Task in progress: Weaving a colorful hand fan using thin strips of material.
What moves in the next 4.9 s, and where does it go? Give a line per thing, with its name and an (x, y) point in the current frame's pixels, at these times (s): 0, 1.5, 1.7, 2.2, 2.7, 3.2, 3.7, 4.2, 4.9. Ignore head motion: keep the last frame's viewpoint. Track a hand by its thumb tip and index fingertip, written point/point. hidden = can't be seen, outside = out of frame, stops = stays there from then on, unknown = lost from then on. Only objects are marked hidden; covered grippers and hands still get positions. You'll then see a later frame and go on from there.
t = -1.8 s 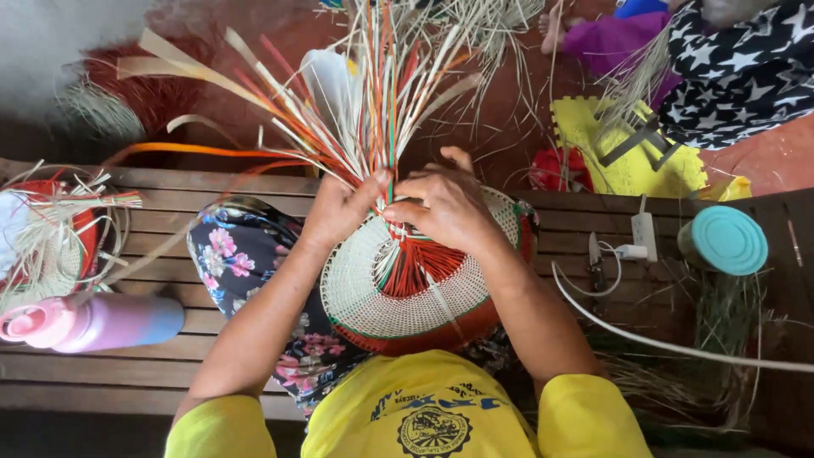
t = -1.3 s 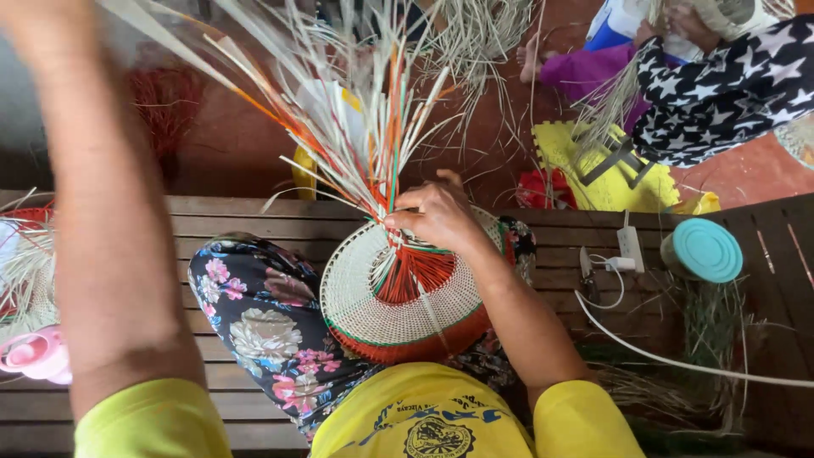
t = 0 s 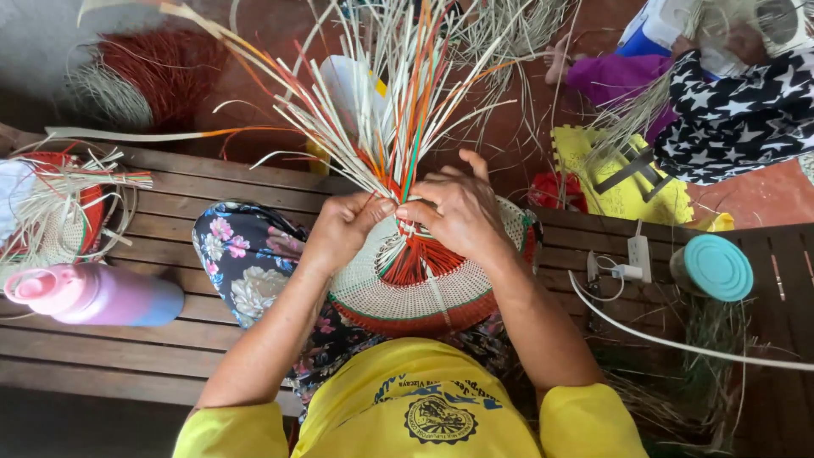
left hand: (396, 200)/(380, 226) (392, 189)/(388, 206) (395, 188)/(391, 205) (391, 188)/(387, 206) (386, 188)/(382, 206) (384, 189)/(380, 206) (389, 195)/(388, 211) (394, 207)/(390, 223) (401, 229)/(389, 249)
right hand: (395, 214)/(410, 200) (402, 175)/(405, 182) (405, 173)/(407, 172) (459, 105)/(455, 102) (475, 141)/(465, 147) (452, 302)/(448, 305) (395, 220)/(395, 218) (411, 219)/(410, 219) (404, 220)/(387, 215)

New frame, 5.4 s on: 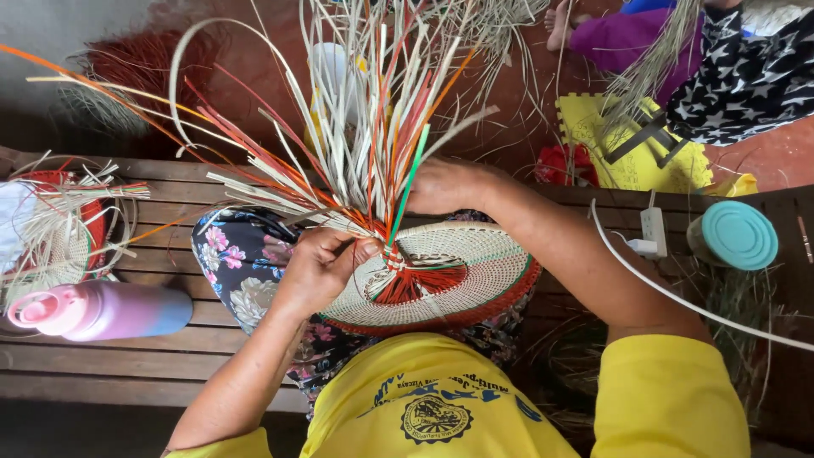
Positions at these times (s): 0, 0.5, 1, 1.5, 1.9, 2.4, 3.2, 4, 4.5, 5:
woven hand fan with loose strips: (407, 276) (390, 251) (384, 243) (389, 260) (398, 258) (403, 259) (403, 265) (396, 268) (399, 254) (403, 272)
left hand: (380, 239)/(378, 244) (359, 205)/(358, 204) (366, 201)/(366, 174) (367, 205)/(367, 181) (378, 207)/(375, 187) (384, 206)/(383, 203) (358, 176)/(347, 154) (383, 229)/(379, 194) (364, 117)/(359, 141) (299, 126)/(319, 185)
right hand: (388, 209)/(370, 196) (404, 158)/(396, 132) (364, 242)/(341, 207) (382, 227)/(370, 215) (390, 215)/(391, 213) (400, 212)/(387, 201) (396, 211)/(385, 211) (390, 219)/(375, 218) (386, 195)/(385, 198) (394, 180)/(387, 186)

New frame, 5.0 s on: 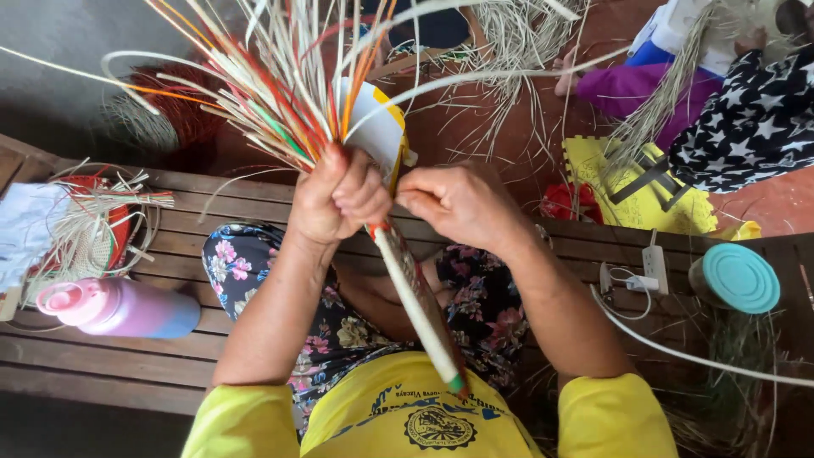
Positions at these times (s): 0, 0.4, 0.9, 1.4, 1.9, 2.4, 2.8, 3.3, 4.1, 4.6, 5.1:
woven hand fan with loose strips: (407, 277) (415, 266) (394, 237) (380, 234) (383, 230) (408, 267) (413, 247) (414, 254) (418, 272) stops
left hand: (326, 140)/(337, 194) (305, 153)/(330, 173) (318, 117)/(352, 159) (315, 138)/(340, 189) (315, 137)/(349, 180) (315, 149)/(334, 197) (304, 151)/(381, 147) (417, 211)/(418, 210) (425, 232)/(430, 230) (421, 215)/(425, 216) (419, 215)/(416, 215)
right hand: (404, 194)/(398, 200) (384, 185)/(399, 194) (394, 195)/(402, 206) (393, 221)/(388, 224) (392, 215)/(394, 217) (381, 215)/(394, 228) (399, 184)/(398, 178) (416, 201)/(415, 195) (437, 227)/(423, 227) (435, 216)/(422, 205) (454, 192)/(456, 193)

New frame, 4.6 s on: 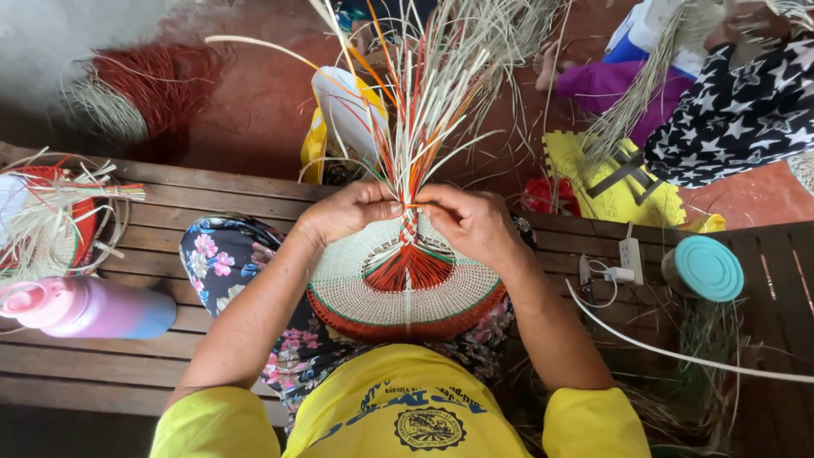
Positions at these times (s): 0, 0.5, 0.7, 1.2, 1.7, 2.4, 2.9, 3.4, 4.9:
left hand: (412, 210)/(415, 211) (409, 210)/(405, 210) (402, 210)/(402, 208) (407, 207)/(412, 198) (410, 210)/(415, 198) (407, 208)/(416, 190) (404, 205)/(412, 188) (403, 208)/(411, 194) (403, 208)/(410, 194)
right hand: (427, 211)/(414, 200) (445, 187)/(446, 188) (470, 168)/(469, 166) (416, 197)/(410, 194) (420, 200)/(416, 191) (410, 194)/(406, 187) (406, 199)/(405, 192) (404, 201)/(405, 193) (405, 208)/(410, 199)

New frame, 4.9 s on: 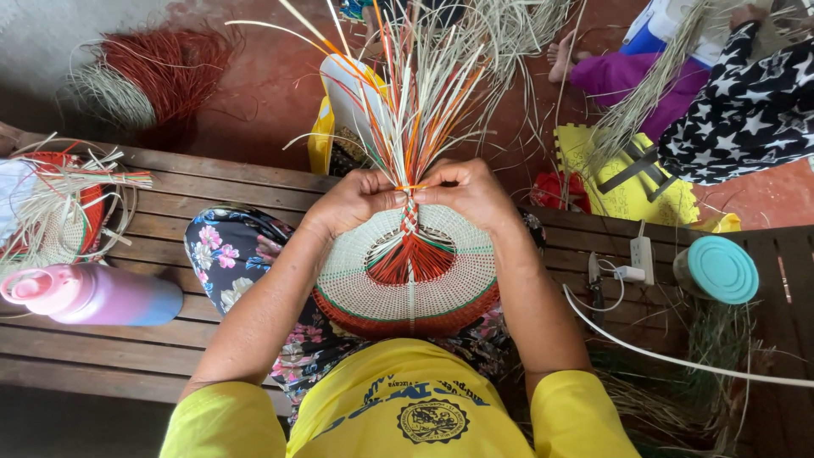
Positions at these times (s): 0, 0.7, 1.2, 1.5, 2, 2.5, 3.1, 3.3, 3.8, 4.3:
left hand: (413, 200)/(420, 186) (403, 200)/(403, 196) (410, 204)/(416, 198) (408, 200)/(417, 191) (405, 201)/(410, 189) (403, 199)/(410, 183) (407, 204)/(413, 191) (409, 205)/(413, 191) (409, 206)/(410, 200) (412, 209)/(416, 200)
right hand: (415, 200)/(420, 191) (395, 187)/(398, 190) (411, 199)/(414, 207) (413, 194)/(417, 203) (424, 203)/(415, 192) (418, 208)/(424, 188) (418, 201)/(428, 199) (413, 214)/(420, 201) (423, 233)/(413, 234) (444, 282)/(424, 282)

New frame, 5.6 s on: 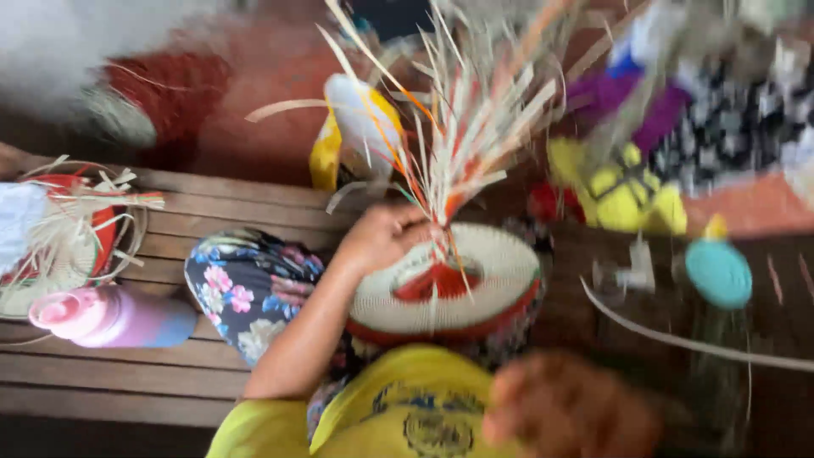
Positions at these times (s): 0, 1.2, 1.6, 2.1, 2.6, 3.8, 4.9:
woven hand fan with loose strips: (436, 274) (445, 279) (457, 311) (418, 284) (413, 252) (415, 224) (414, 231)
left hand: (438, 237)/(442, 231) (433, 169)/(430, 186) (390, 222)/(407, 232) unknown
right hand: (494, 382)/(530, 379) (445, 224)/(444, 218) (433, 284)/(447, 266) (408, 245)/(421, 238) (406, 214)/(409, 208) (401, 166)/(402, 155) (413, 184)/(415, 180)

